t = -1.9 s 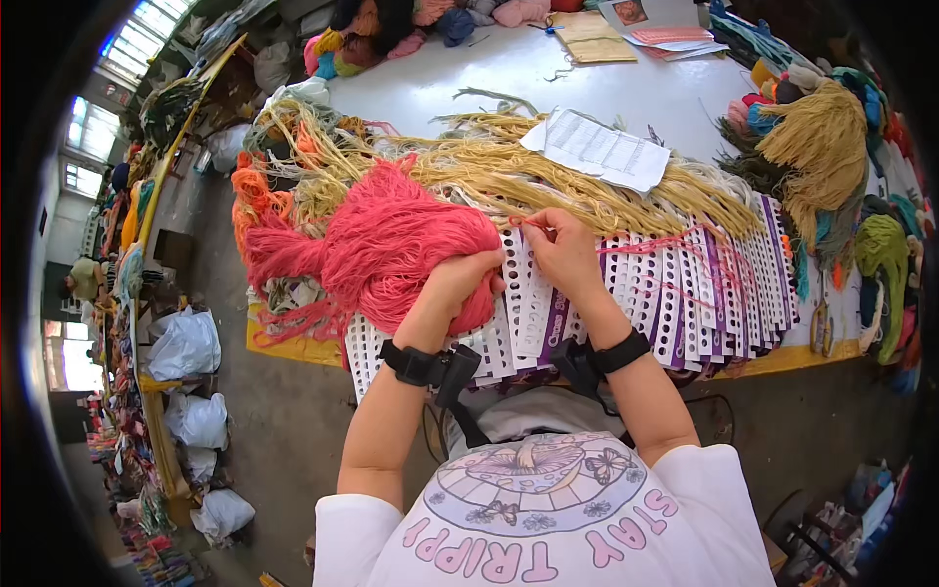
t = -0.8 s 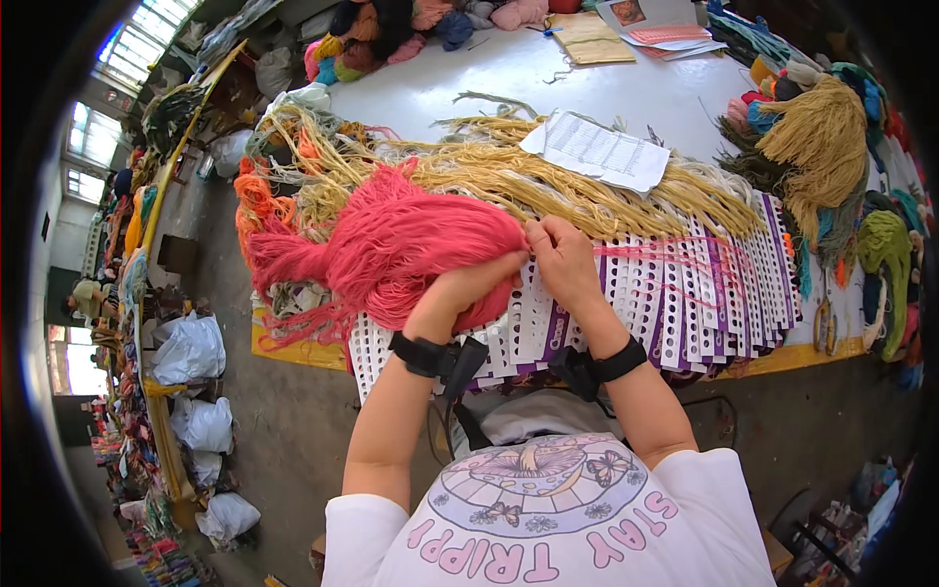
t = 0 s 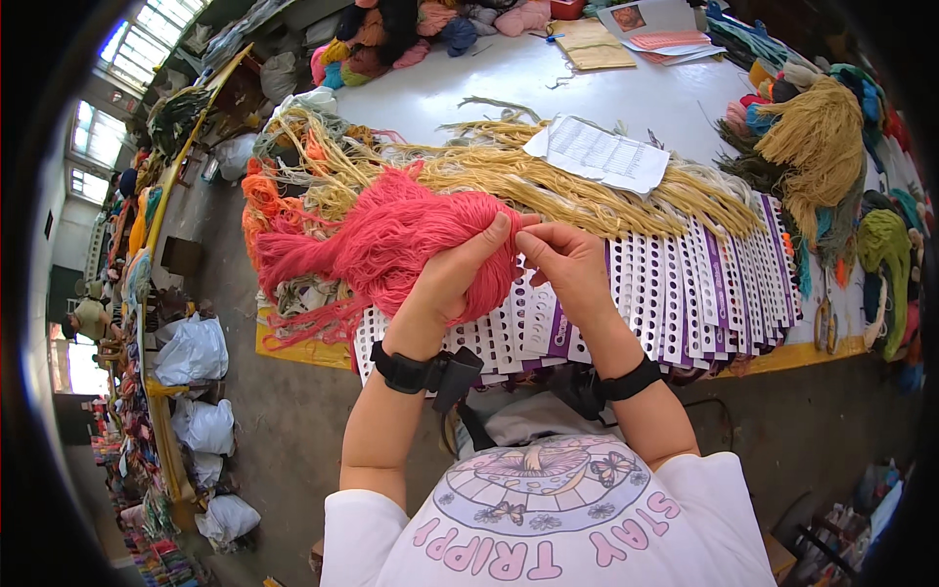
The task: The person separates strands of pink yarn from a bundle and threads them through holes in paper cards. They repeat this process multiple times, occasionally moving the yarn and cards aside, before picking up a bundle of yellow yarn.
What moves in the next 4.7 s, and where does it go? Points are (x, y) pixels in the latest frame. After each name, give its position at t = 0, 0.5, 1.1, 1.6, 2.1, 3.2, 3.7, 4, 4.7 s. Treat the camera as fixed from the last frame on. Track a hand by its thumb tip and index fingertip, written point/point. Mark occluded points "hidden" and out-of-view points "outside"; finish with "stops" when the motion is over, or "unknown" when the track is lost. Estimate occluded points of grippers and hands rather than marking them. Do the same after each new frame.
pink yarn strand: hidden hidden hidden hidden hidden (671, 250) (666, 252) (667, 251) (637, 255)
left hand: (503, 215)/(534, 222) (503, 219)/(530, 223) (511, 231)/(527, 223) (516, 233)/(527, 228) (505, 230)/(514, 228) (530, 237)/(533, 245) (527, 239)/(531, 243) (536, 235)/(540, 244) (446, 190)/(445, 198)
right hand: (522, 238)/(514, 236) (537, 241)/(532, 239) (527, 252)/(529, 241) (536, 246)/(533, 246) (536, 243)/(534, 248) (552, 237)/(556, 233) (556, 236)/(559, 234) (550, 241)/(552, 234) (562, 229)/(569, 233)

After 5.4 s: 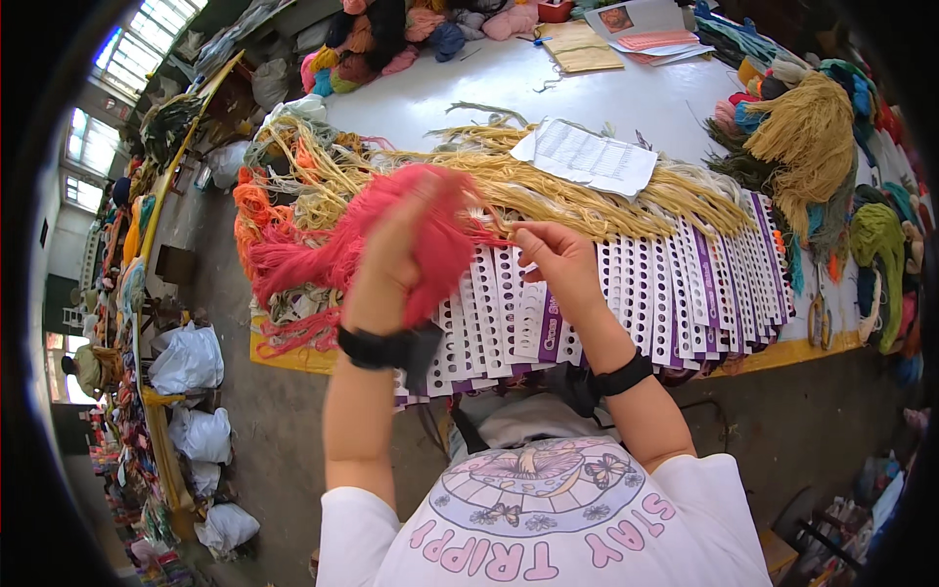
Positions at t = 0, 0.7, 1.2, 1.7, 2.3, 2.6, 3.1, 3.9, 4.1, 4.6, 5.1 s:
pink yarn bundle: (389, 242) (419, 242) (424, 247) (410, 240) (420, 249) (416, 248) (425, 244) (397, 222) (361, 232) (404, 228) (440, 234)
pink yarn strand: hidden hidden hidden (565, 218) (666, 255) (667, 253) (669, 252) (506, 233) (488, 233) hidden hidden
left hand: (421, 177)/(445, 180) (506, 209)/(540, 215) (514, 219)/(541, 219) (416, 205)/(434, 199) (545, 244)/(550, 251) (525, 235)/(527, 240) (541, 237)/(549, 245) (400, 170)/(404, 181) (296, 172)/(305, 171) (424, 150)/(452, 144) (539, 197)/(569, 204)
right hand: (515, 242)/(509, 234) (532, 236)/(525, 232) (539, 236)/(533, 233) (670, 231)/(660, 223) (556, 231)/(538, 237) (554, 237)/(556, 237) (552, 241)/(554, 237) (562, 229)/(566, 236) (553, 237)/(560, 235) (529, 228)/(521, 221) (556, 224)/(549, 219)

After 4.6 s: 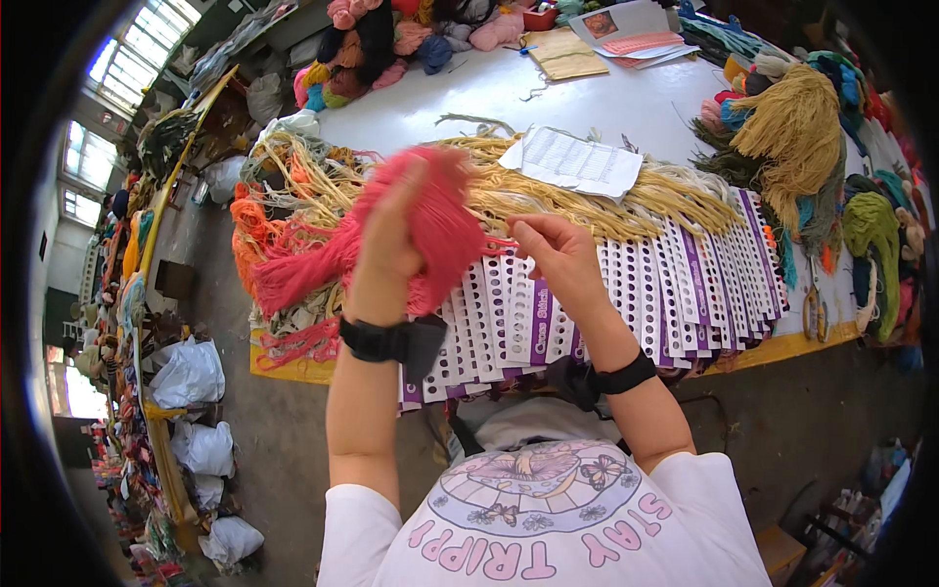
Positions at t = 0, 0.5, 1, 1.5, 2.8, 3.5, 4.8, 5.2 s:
pink yarn bundle: (399, 235) (434, 240) (433, 243) (433, 244) (438, 250) (442, 244) stops
left hand: (417, 161)/(443, 155) (527, 202)/(557, 208) (515, 205)/(553, 210) (524, 218)/(545, 218) (563, 246)/(565, 253) (560, 233)/(570, 243) (541, 220)/(569, 229) (545, 225)/(572, 233)
right hand: (519, 233)/(512, 226) (544, 228)/(538, 223) (571, 223)/(559, 223) (562, 232)/(559, 232) (590, 246)/(593, 247) (585, 238)/(590, 251) (574, 243)/(567, 244) (563, 247)/(557, 251)

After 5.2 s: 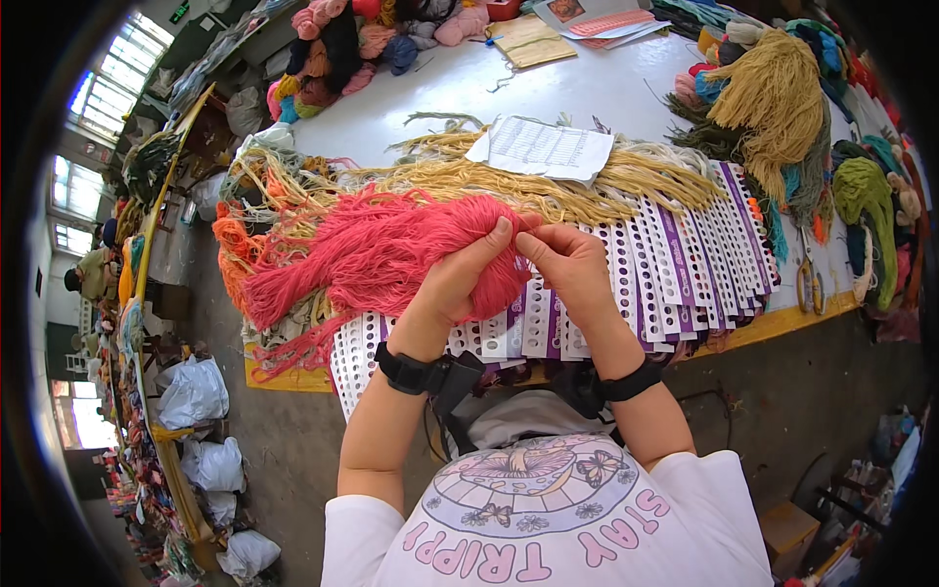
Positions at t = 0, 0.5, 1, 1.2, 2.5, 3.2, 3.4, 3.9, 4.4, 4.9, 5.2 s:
pink yarn bundle: (405, 251) (403, 251) (402, 250) (402, 251) (357, 238) (422, 254) (421, 258) (424, 256) (430, 255) (375, 237) (420, 246)
pink yarn strand: hidden hidden hidden hidden (740, 239) (699, 256) (696, 253) (692, 252) (689, 248) (502, 229) hidden
left hand: (501, 217)/(533, 222) (501, 219)/(533, 218) (505, 220)/(525, 217) (506, 223)/(528, 220) (265, 207)/(273, 213) (555, 235)/(550, 243) (556, 245)/(554, 255) (557, 236)/(563, 246) (577, 250)/(570, 250) (405, 184)/(417, 192) (523, 210)/(555, 217)
right hand: (524, 238)/(519, 242) (528, 237)/(522, 240) (535, 236)/(529, 235) (527, 240)/(521, 239) (874, 283)/(870, 280) (579, 235)/(581, 235) (579, 235)/(580, 234) (571, 239)/(571, 233) (576, 223)/(581, 239) (564, 234)/(563, 226) (539, 235)/(533, 234)

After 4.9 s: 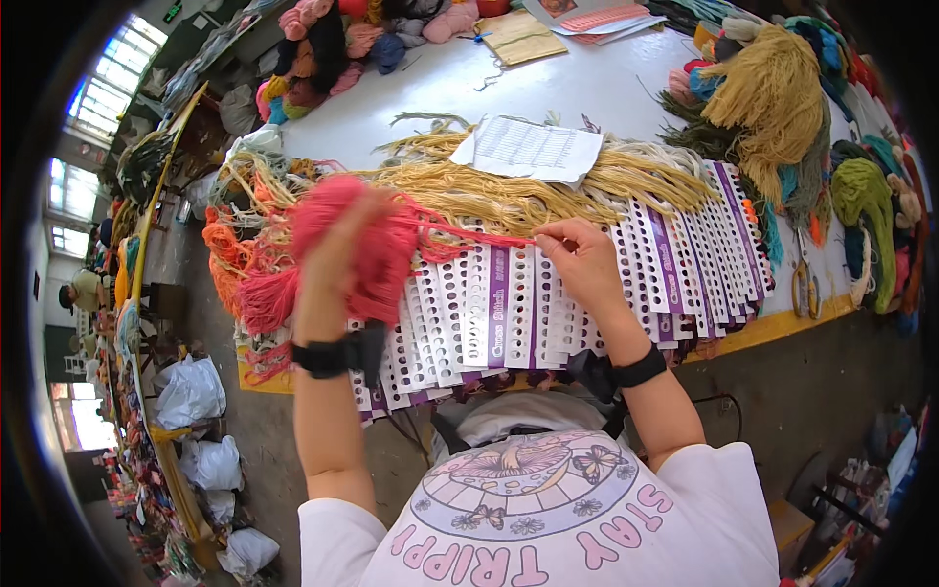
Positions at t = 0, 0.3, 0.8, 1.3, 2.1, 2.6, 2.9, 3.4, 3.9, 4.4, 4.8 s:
pink yarn bundle: (349, 249) (390, 261) (391, 265) (393, 265) (389, 263) (406, 258) (401, 259) (400, 261) (403, 260) (395, 260) (394, 257)
pink yarn strand: hidden hidden hidden hidden (542, 232) (699, 247) (684, 248) (681, 248) (683, 248) (679, 257) (681, 257)
left hand: (377, 194)/(391, 200) (492, 221)/(530, 225) (501, 229)/(534, 232) (502, 227)/(526, 228) (471, 223)/(495, 228) (545, 222)/(553, 227) (544, 230)/(550, 241) (538, 238)/(542, 248) (549, 242)/(552, 251) (511, 236)/(522, 237) (523, 254)/(524, 258)
right hand: (542, 240)/(542, 231) (512, 245)/(506, 243) (528, 252)/(523, 251) (530, 252)/(522, 252) (591, 225)/(578, 220) (597, 208)/(575, 215) (559, 236)/(558, 228) (566, 239)/(570, 238) (560, 246)/(563, 240) (559, 248)/(566, 245) (566, 240)/(575, 245)

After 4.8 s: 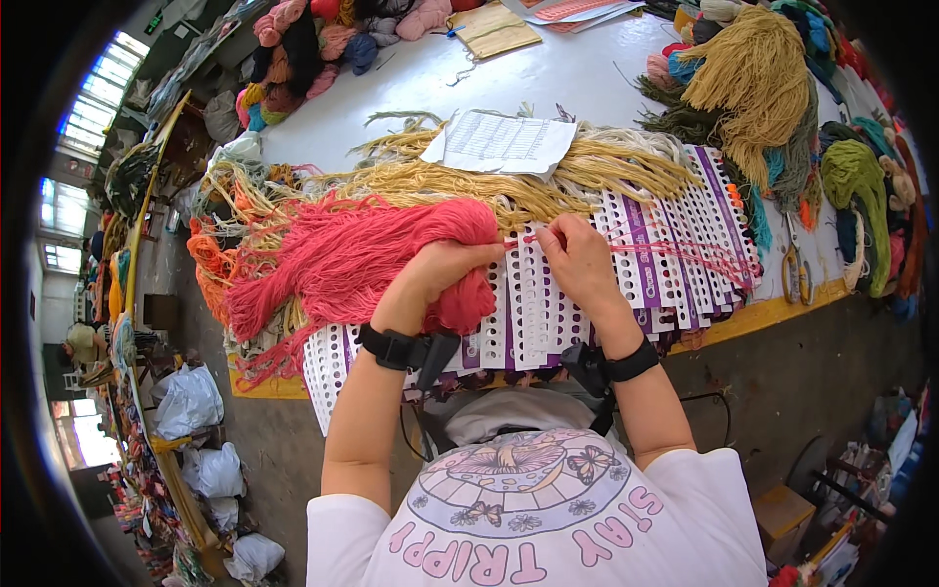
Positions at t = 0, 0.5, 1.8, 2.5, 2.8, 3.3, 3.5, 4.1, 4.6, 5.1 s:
pink yarn bundle: (370, 258) (378, 255) (378, 259) (380, 258) (381, 258) (383, 256) (367, 254) (398, 252) stops
pink yarn strand: hidden hidden hidden hidden hidden hidden (528, 209) (683, 231) stops
left hand: (499, 250)/(500, 254) (498, 215)/(496, 225) (498, 217)/(522, 215) (493, 208)/(521, 213) (499, 212)/(519, 213) (503, 221)/(514, 218) (390, 200)/(416, 182) (554, 220)/(558, 228) (533, 229)/(531, 230) (535, 229)/(541, 238)
right hand: (543, 234)/(553, 238) (537, 225)/(546, 236) (534, 234)/(522, 234) (541, 224)/(526, 233) (523, 231)/(518, 235) (539, 232)/(533, 233) (637, 218)/(623, 211) (556, 220)/(540, 214) (558, 221)/(559, 223) (550, 231)/(552, 224)

